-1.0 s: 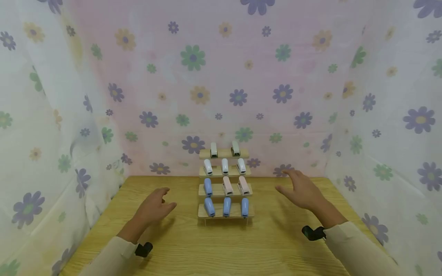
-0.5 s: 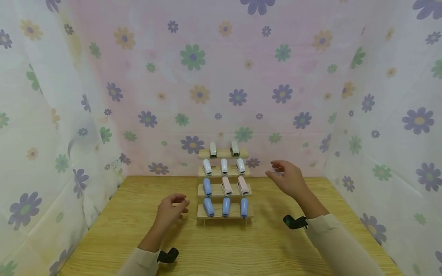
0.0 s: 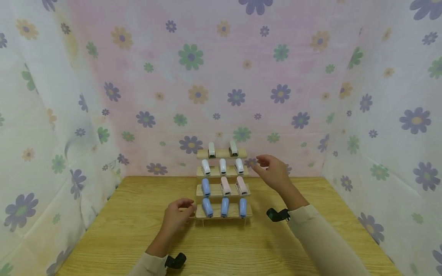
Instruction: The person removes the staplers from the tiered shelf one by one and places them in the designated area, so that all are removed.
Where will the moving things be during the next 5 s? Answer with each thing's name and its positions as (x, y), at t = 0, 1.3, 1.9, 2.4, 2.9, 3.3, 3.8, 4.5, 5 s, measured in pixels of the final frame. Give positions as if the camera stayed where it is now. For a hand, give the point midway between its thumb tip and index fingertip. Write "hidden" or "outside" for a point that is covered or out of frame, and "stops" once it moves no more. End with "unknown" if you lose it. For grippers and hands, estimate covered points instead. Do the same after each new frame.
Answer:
pale grey-green mini stapler: (233, 147) (233, 148) (234, 148) (233, 147) (239, 147) (247, 154) (255, 165) (265, 185) (263, 192)
left hand: (198, 205) (203, 208) (205, 211) stops
right hand: (258, 162) (237, 150) (236, 151) (235, 152) (242, 152) (251, 159) (260, 170) (269, 190) (269, 197)

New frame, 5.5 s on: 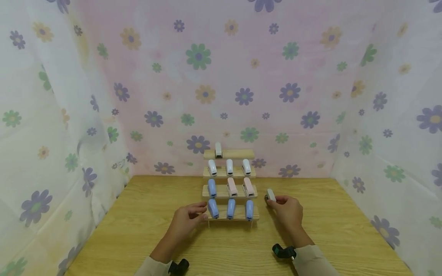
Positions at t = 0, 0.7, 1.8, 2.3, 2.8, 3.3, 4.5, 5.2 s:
right hand: (276, 200) (275, 202) (274, 203) (274, 203) (275, 202) (275, 202) (265, 171) (248, 161)

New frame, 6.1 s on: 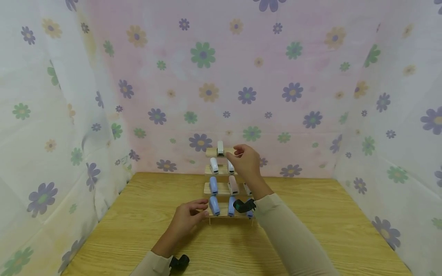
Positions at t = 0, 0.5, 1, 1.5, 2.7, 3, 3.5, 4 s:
pale grey-green mini stapler: (220, 148) (220, 148) (221, 147) (221, 147) (226, 148) (233, 147) (239, 153) (246, 159)
right hand: (234, 151) (228, 151) (223, 153) (222, 154) (230, 153) (237, 153) (245, 158) (253, 166)

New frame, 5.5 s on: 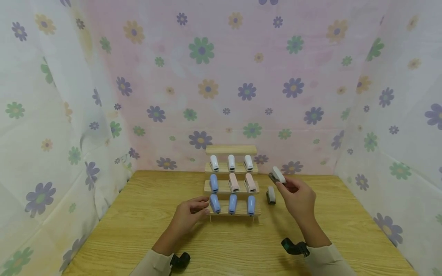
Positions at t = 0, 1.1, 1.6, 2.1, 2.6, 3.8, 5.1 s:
pale grey-green mini stapler: (278, 175) (284, 189) (283, 192) (282, 194) stops
right hand: (284, 181) (290, 193) (288, 196) (288, 200) (287, 201) (287, 204) (289, 192)

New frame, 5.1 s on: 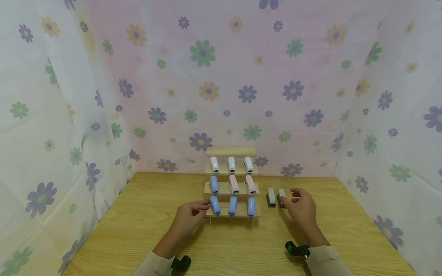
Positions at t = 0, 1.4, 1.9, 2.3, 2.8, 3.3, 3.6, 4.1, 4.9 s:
right hand: (290, 194) (275, 176) (268, 171) (263, 169) (257, 169) (253, 168) stops

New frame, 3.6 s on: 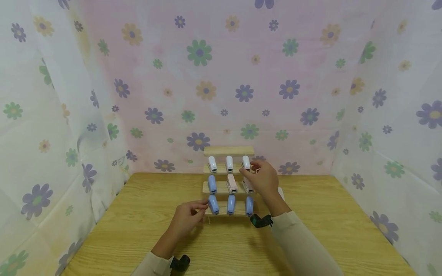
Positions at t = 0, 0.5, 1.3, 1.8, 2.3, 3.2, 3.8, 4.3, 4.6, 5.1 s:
white mini stapler: (246, 162) (246, 162) (247, 164) (250, 165) (257, 167) (272, 175) (282, 181) (290, 185) (292, 189) (292, 192)
right hand: (249, 167) (249, 166) (251, 167) (255, 168) (262, 171) (278, 178) (288, 185) (296, 189) (297, 193) (298, 197)

